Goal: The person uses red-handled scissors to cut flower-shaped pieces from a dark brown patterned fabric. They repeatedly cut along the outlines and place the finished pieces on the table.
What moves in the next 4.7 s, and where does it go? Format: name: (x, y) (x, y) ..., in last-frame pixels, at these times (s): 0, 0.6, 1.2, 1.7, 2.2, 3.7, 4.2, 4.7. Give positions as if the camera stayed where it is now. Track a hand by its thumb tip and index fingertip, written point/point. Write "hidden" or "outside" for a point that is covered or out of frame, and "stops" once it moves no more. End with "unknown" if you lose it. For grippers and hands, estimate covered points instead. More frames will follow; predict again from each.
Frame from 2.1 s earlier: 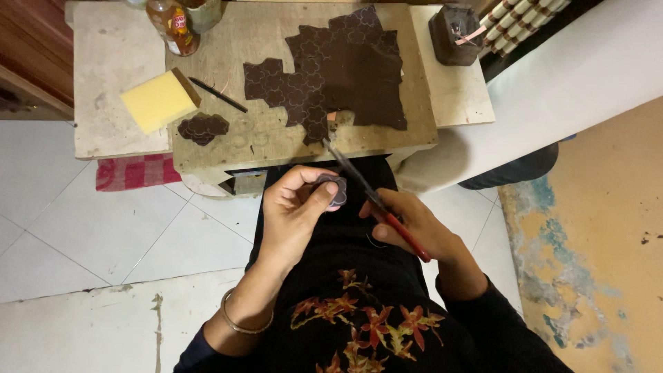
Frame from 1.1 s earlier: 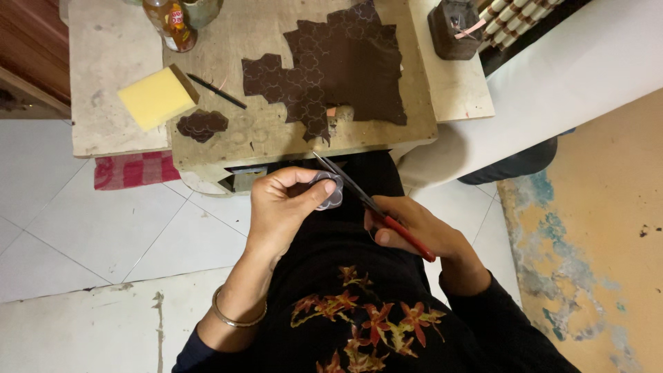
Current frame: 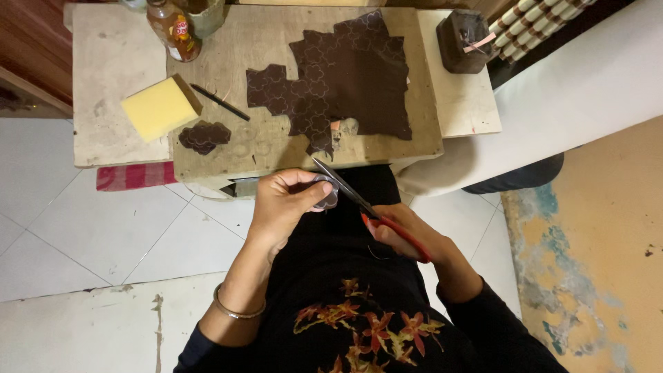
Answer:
red-handled scissors: (368, 208) (364, 188) (374, 183) (358, 202) (356, 204) (369, 189) (389, 179) (366, 202)
small brown flower-shaped fabric piece: (323, 193) (325, 169) (326, 181) (327, 184) (326, 184) (325, 178) (350, 190) (326, 186)
left hand: (328, 186)/(327, 183) (326, 181)/(324, 163) (336, 187)/(337, 179) (335, 186)/(336, 183) (332, 184)/(332, 182) (304, 174)/(321, 175) (347, 195)/(349, 184) (335, 185)/(333, 169)
right hand: (379, 232)/(383, 234) (358, 214)/(354, 208) (363, 206)/(355, 198) (364, 239)/(349, 221) (363, 240)/(350, 226) (365, 220)/(357, 209) (360, 204)/(359, 197) (366, 235)/(356, 220)

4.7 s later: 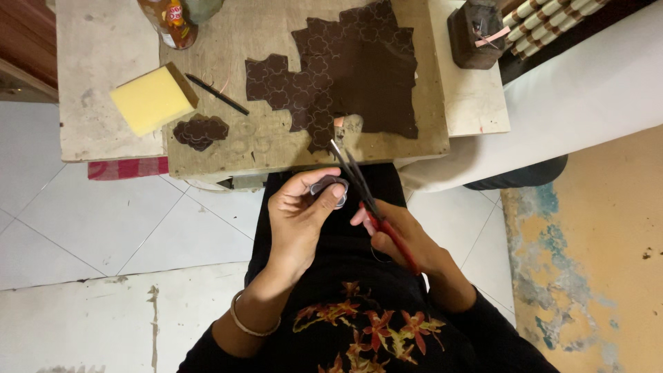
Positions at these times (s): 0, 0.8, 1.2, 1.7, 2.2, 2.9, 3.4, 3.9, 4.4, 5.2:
red-handled scissors: (370, 205) (366, 212) (365, 213) (365, 213) (368, 215) (398, 190) (398, 195) (392, 197) (386, 182) (401, 166)
small brown flower-shaped fabric piece: (330, 191) (330, 193) (330, 194) (329, 194) (330, 195) (242, 145) (195, 132) stops
brown fabric sheet with flower outlines: (305, 93) (305, 93) (305, 93) (305, 93) (305, 93) (305, 93) (305, 93) (305, 93) (308, 98) (338, 169)
left hand: (340, 190)/(338, 173) (341, 192)/(333, 179) (341, 192)/(333, 180) (342, 193)/(334, 181) (343, 195)/(335, 180) (234, 133)/(227, 120) (196, 115)/(181, 105) (317, 144)/(302, 108) (341, 142)/(342, 136) (343, 174)/(352, 181)
right hand: (369, 240)/(359, 223) (374, 253)/(361, 236) (378, 254)/(357, 235) (374, 250)/(366, 239) (374, 247)/(378, 243) (403, 193)/(385, 212) (401, 197)/(385, 216) (390, 201)/(379, 217) (377, 183)/(363, 200) (368, 185)/(374, 175)

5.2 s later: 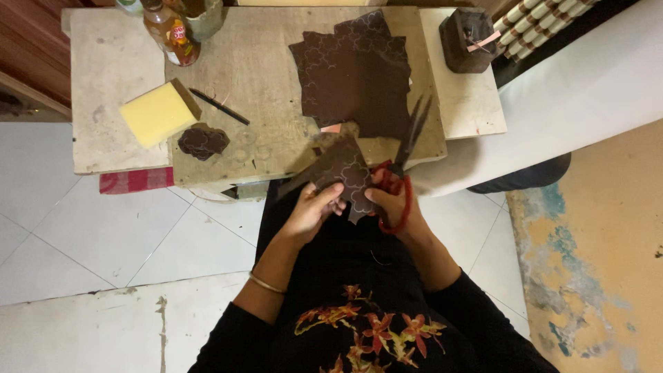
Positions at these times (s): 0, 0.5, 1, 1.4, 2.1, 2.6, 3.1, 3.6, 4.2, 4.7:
red-handled scissors: (399, 169) (412, 192) (394, 196) (363, 217) (357, 221) (349, 215) stops
brown fabric sheet with flower outlines: (334, 171) (310, 151) (302, 164) (246, 156) (242, 166) (240, 167) (239, 170) (242, 170) (246, 180) (237, 170)
left hand: (341, 178)/(351, 185) (336, 195)/(342, 191) (347, 200)/(347, 193) (327, 184)/(316, 174) (315, 186)/(313, 184) (328, 188)/(326, 190) (327, 189)/(322, 188) (328, 189)/(327, 193) (329, 192)/(329, 210) (323, 196)/(322, 196)
right hand: (366, 189)/(372, 178) (379, 213)/(377, 202) (368, 224)/(365, 201) (364, 261)/(347, 226) (353, 267)/(339, 223) (354, 264)/(337, 226) (365, 260)/(340, 233) (359, 256)/(347, 236) (359, 263)/(345, 244) (366, 259)/(351, 244)

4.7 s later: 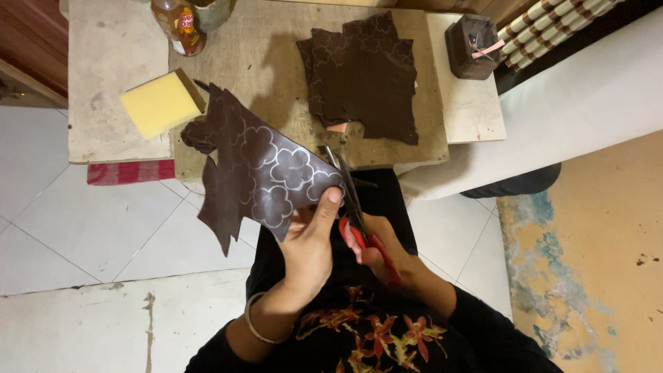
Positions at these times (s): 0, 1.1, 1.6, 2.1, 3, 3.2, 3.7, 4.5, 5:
red-handled scissors: (356, 216) (366, 214) (367, 214) (378, 220) (378, 223) (374, 221) (372, 219) (369, 217) (370, 214)
brown fabric sheet with flower outlines: (257, 166) (269, 139) (277, 135) (300, 138) (309, 137) (305, 138) (297, 133) (304, 134) (308, 135)
left hand: (333, 194)/(332, 195) (333, 190)/(329, 180) (337, 193)/(335, 186) (337, 197)/(330, 175) (339, 197)/(333, 168) (341, 194)/(334, 164) (339, 195)/(332, 171) (346, 199)/(338, 179) (350, 200)/(342, 174)
right hand: (374, 259)/(355, 244) (396, 259)/(379, 245) (397, 260)/(378, 247) (410, 265)/(385, 242) (406, 269)/(390, 246) (402, 268)/(380, 244) (401, 267)/(384, 251) (397, 264)/(374, 245) (396, 259)/(376, 243)

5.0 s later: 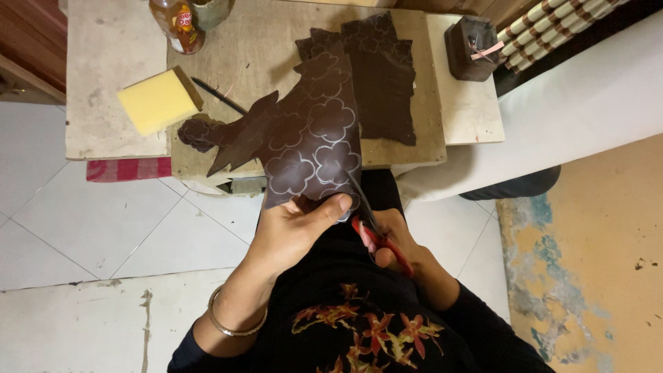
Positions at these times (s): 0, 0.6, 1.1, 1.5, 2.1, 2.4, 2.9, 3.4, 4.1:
red-handled scissors: (366, 214) (383, 217) (364, 209) (375, 212) (383, 213) (387, 216) (386, 223) (374, 223) (372, 227)
brown fabric sheet with flower outlines: (304, 135) (317, 131) (319, 154) (333, 153) (345, 160) (349, 162) (353, 167) (359, 163) (363, 163)
left hand: (345, 200)/(337, 174) (337, 210)/(337, 182) (334, 175)/(301, 161) (338, 186)/(333, 159) (338, 197)/(341, 141) (339, 199)/(347, 142) (337, 203)/(353, 145) (345, 200)/(352, 139) (350, 206)/(351, 143)
right hand: (391, 260)/(372, 243) (401, 257)/(397, 231) (366, 250)/(367, 228) (379, 253)/(381, 223) (398, 256)/(401, 223) (406, 259)/(398, 229) (408, 262)/(402, 240) (399, 266)/(382, 249) (397, 270)/(382, 257)

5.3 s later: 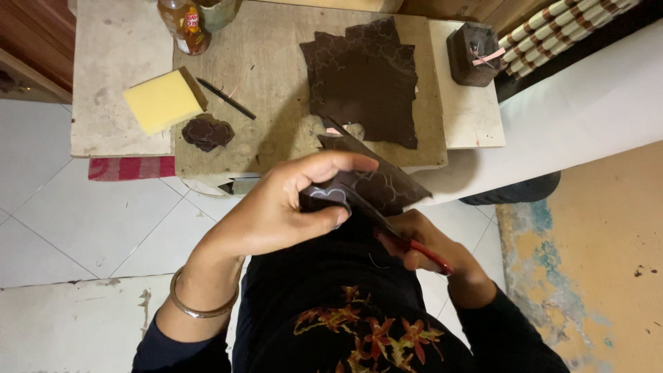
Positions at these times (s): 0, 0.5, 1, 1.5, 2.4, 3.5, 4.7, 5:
red-handled scissors: (388, 228) (366, 221) (372, 219) (387, 223) (376, 230) (378, 233) (367, 205) (367, 193)
brown fabric sheet with flower outlines: (371, 183) (350, 160) (358, 158) (320, 171) (347, 173) (359, 178) (355, 157) (355, 151)
left hand: (345, 217)/(366, 165) (346, 180)/(309, 125) (342, 179)/(319, 111) (303, 177)/(315, 137) (325, 188)/(328, 134) (338, 207)/(326, 125) (331, 182)/(316, 84) (329, 169)/(317, 76)
right hand: (424, 265)/(393, 251) (369, 261)/(367, 244) (398, 260)/(373, 248) (407, 255)/(393, 258) (405, 264)/(387, 272) (417, 272)/(384, 269) (399, 239)/(383, 231) (379, 219)/(382, 218)

